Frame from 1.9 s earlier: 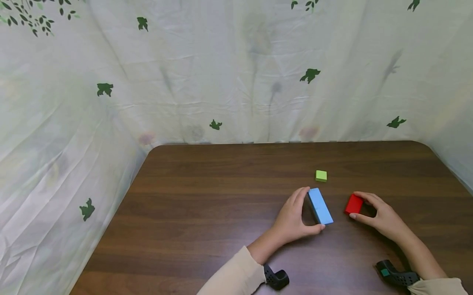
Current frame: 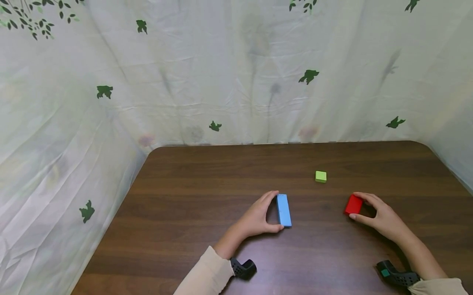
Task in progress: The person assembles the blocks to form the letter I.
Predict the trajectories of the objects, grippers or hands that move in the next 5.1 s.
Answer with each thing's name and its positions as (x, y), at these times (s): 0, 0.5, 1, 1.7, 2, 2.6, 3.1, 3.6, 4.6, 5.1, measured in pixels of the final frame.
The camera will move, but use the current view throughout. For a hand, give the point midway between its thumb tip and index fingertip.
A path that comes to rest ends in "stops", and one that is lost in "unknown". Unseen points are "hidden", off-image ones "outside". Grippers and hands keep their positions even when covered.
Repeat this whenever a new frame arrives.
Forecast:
red rectangular block: (354, 205) (354, 205) (354, 205) (354, 206) (352, 204) (343, 204) (334, 207) (324, 214) (308, 229) (302, 237)
right hand: (345, 204) (345, 204) (345, 204) (346, 206) (345, 204) (334, 204) (326, 208) (316, 214) (301, 229) (295, 238)

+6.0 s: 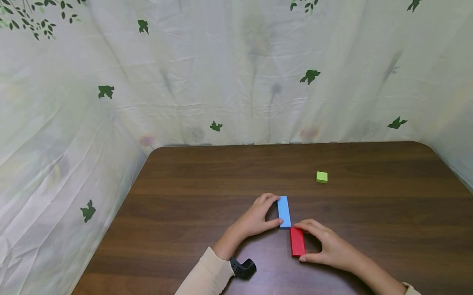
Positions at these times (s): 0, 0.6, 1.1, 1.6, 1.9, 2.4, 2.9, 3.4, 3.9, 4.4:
red rectangular block: (297, 242) (293, 246) (290, 247) (290, 246) (288, 244) stops

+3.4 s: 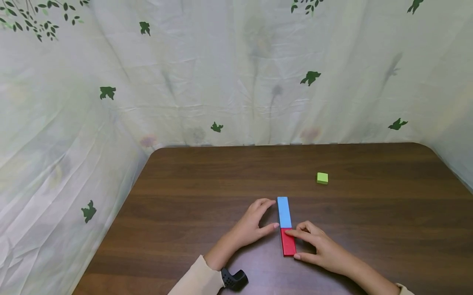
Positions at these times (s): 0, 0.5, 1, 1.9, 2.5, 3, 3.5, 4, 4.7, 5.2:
left hand: (270, 213) (275, 222) (277, 225) unknown
right hand: (284, 244) (284, 243) (284, 243) (288, 230) (292, 205) (300, 186) (307, 176) (313, 173) (316, 176) (316, 178)

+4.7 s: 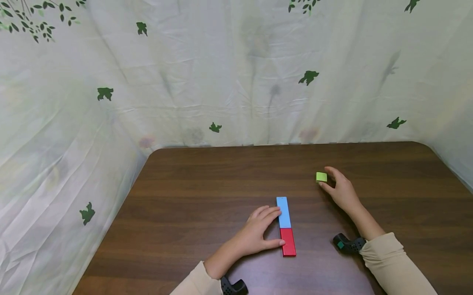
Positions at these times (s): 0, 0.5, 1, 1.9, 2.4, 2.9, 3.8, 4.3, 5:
small green square block: (321, 177) (321, 179) (321, 177) (314, 173) (306, 173) (298, 174) (286, 180) (283, 184) (280, 187)
right hand: (315, 176) (315, 178) (314, 177) (308, 173) (300, 172) (292, 174) (280, 180) (276, 183) (273, 186)

